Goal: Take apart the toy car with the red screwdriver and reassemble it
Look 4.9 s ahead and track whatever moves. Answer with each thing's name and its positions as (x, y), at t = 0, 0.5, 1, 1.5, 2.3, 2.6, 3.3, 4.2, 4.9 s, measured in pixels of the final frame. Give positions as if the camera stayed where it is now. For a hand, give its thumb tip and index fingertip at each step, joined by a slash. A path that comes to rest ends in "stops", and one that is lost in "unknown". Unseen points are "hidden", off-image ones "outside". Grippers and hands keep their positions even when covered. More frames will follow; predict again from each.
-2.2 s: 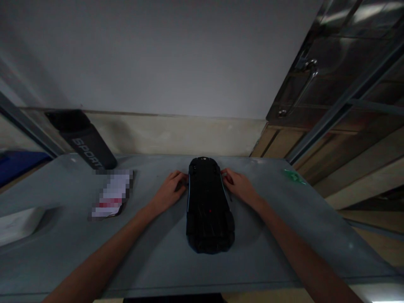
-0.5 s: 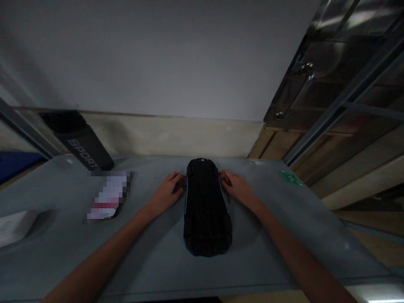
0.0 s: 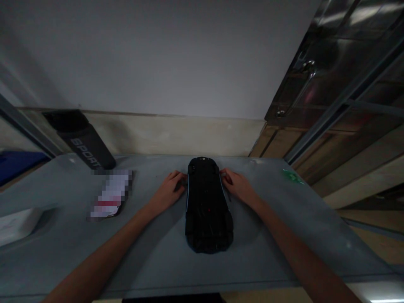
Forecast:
red screwdriver: (228, 187) (228, 187) (228, 187) (232, 170) (228, 176) (228, 175) (227, 173) (227, 174) (227, 177)
left hand: (181, 186)/(188, 183) (181, 187)/(188, 183) (181, 184)/(187, 179) (190, 182)/(185, 164) stops
right hand: (223, 179)/(218, 176) (222, 180)/(218, 177) (221, 181)/(217, 177) (233, 164)/(232, 161) (231, 173)/(227, 167) (231, 173)/(227, 168) (224, 175)/(219, 164) (222, 176)/(217, 161) (221, 178)/(219, 167)

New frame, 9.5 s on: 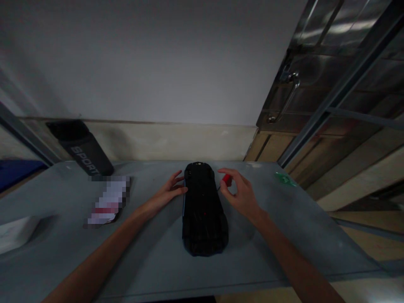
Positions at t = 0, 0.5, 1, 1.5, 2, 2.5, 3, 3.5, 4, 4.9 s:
red screwdriver: (225, 181) (227, 181) (228, 180) (228, 180) (227, 176) (192, 177) (187, 176) (186, 182) stops
right hand: (222, 181)/(216, 173) (223, 179)/(218, 175) (225, 180)/(219, 174) (225, 180)/(219, 173) (220, 173)/(217, 170) (182, 180)/(186, 182) (179, 179)/(186, 182) (182, 182)/(179, 182) (184, 182)/(181, 182) (185, 177)/(183, 177)

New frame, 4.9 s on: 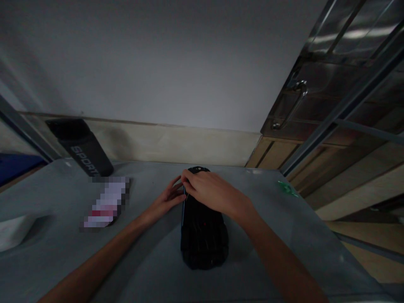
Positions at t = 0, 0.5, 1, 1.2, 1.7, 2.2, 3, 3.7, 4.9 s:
left hand: (186, 196)/(185, 176) (187, 196)/(187, 178) (188, 193)/(187, 179) (188, 195)/(185, 176) (187, 195)/(183, 175) (187, 195)/(185, 176) (187, 196)/(186, 177) (187, 196)/(188, 181) (187, 196)/(188, 185)
right hand: (186, 184)/(184, 184) (184, 184)/(182, 185) (182, 187)/(179, 185) (184, 190)/(178, 185) (184, 187)/(182, 183) (185, 189)/(182, 188) (184, 191)/(180, 188) (182, 189)/(179, 187) (176, 192)/(174, 191)

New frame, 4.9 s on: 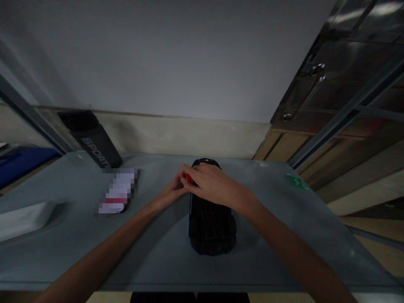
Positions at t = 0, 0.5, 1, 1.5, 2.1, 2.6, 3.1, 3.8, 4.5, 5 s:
red screwdriver: (189, 178) (190, 178) (201, 174) (235, 182) (232, 183) (232, 183) (232, 183) (232, 183) hidden hidden
black toy car chassis: (211, 209) (211, 209) (211, 209) (211, 209) (211, 209) (210, 206) (210, 203) (210, 205) (215, 208) (241, 200)
left hand: (194, 186)/(194, 176) (194, 185)/(195, 175) (194, 185)/(191, 166) stops
right hand: (183, 181)/(181, 180) (186, 180)/(184, 182) (203, 175)/(198, 177) (233, 178)/(234, 178) (227, 173)/(227, 172) (208, 156)/(205, 161) (207, 153)/(210, 160) (205, 155)/(202, 154) (200, 203)/(193, 172) (235, 182)/(228, 176)

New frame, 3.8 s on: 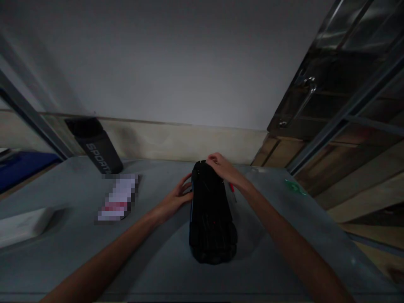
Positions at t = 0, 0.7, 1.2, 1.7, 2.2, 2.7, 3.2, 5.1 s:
black toy car chassis: (211, 210) (217, 212) (241, 204) (254, 202) (251, 206) (251, 206) hidden hidden
right hand: (205, 161)/(203, 159) (201, 208)/(194, 177) (236, 187)/(228, 181) (256, 189)/(253, 194) (253, 196)/(245, 193) (254, 198)/(248, 198) unknown

